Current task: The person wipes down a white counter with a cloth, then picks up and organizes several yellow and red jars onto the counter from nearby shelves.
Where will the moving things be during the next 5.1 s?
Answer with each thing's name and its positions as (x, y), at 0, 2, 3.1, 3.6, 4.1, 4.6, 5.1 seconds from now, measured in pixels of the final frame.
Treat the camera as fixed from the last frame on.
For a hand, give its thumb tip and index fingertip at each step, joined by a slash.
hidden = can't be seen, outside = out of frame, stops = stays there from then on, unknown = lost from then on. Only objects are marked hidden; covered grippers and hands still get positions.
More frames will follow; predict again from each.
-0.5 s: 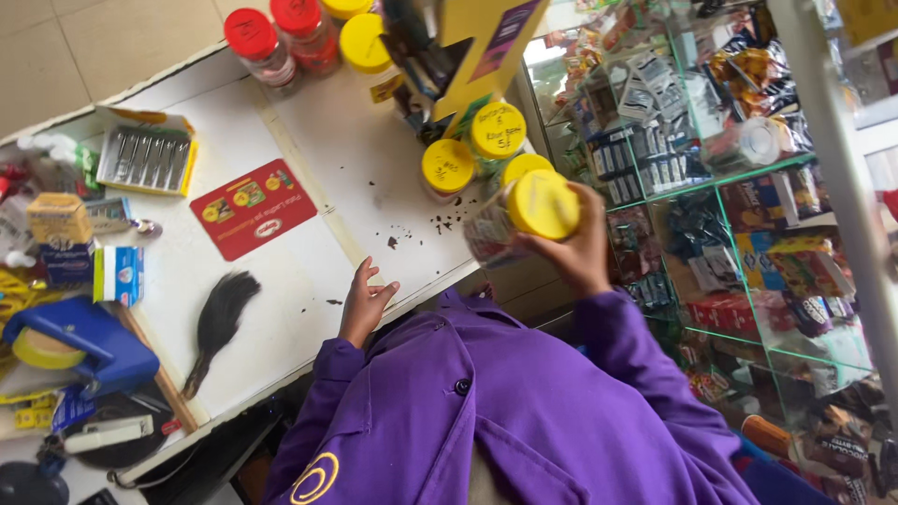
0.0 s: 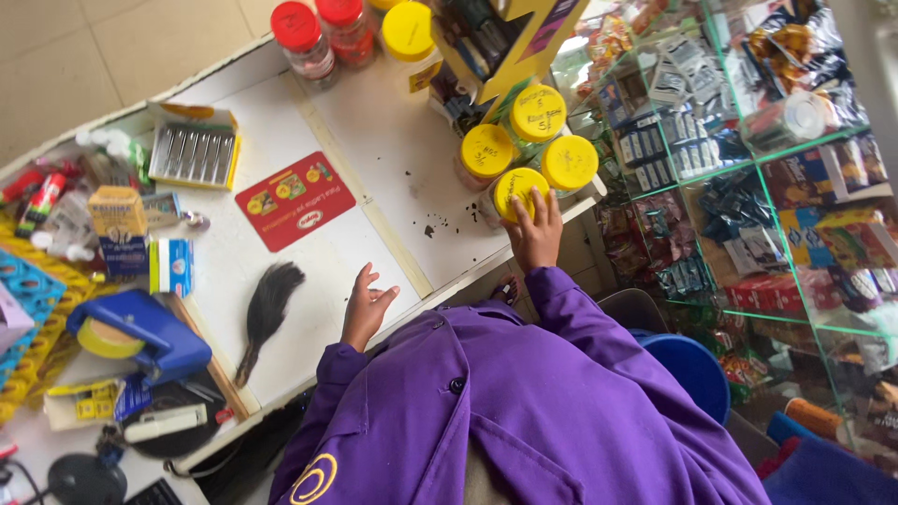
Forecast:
clear jar with yellow lid and white label: hidden outside (773, 220) (542, 183) (406, 253) (301, 343) (336, 307)
tall yellow-lidded jar with colorful label: hidden outside outside outside outside (484, 245) (438, 271)
left hand: (399, 291)/(369, 265) (609, 232)/(594, 212) (752, 274)/(761, 173) (562, 219)/(509, 161) (458, 275)/(359, 261) (350, 357)/(250, 358) (363, 334)/(294, 296)
right hand: (500, 219)/(513, 197) outside outside unknown

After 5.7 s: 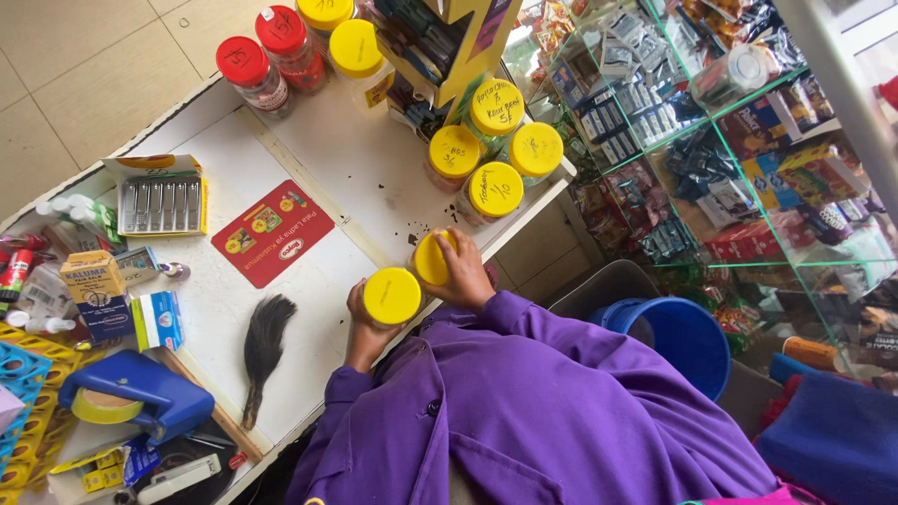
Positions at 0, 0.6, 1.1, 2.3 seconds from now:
clear jar with yellow lid and white label: (390, 299) (306, 357) (314, 334) (706, 156)
tall yellow-lidded jar with colorful label: (436, 260) (397, 276) (406, 250) outside
left hand: (403, 326)/(364, 282) (336, 367)/(267, 369) (344, 352)/(275, 342) (703, 202)/(684, 114)
right hand: (422, 285)/(433, 231) (403, 308)/(385, 251) (413, 283)/(421, 218) outside

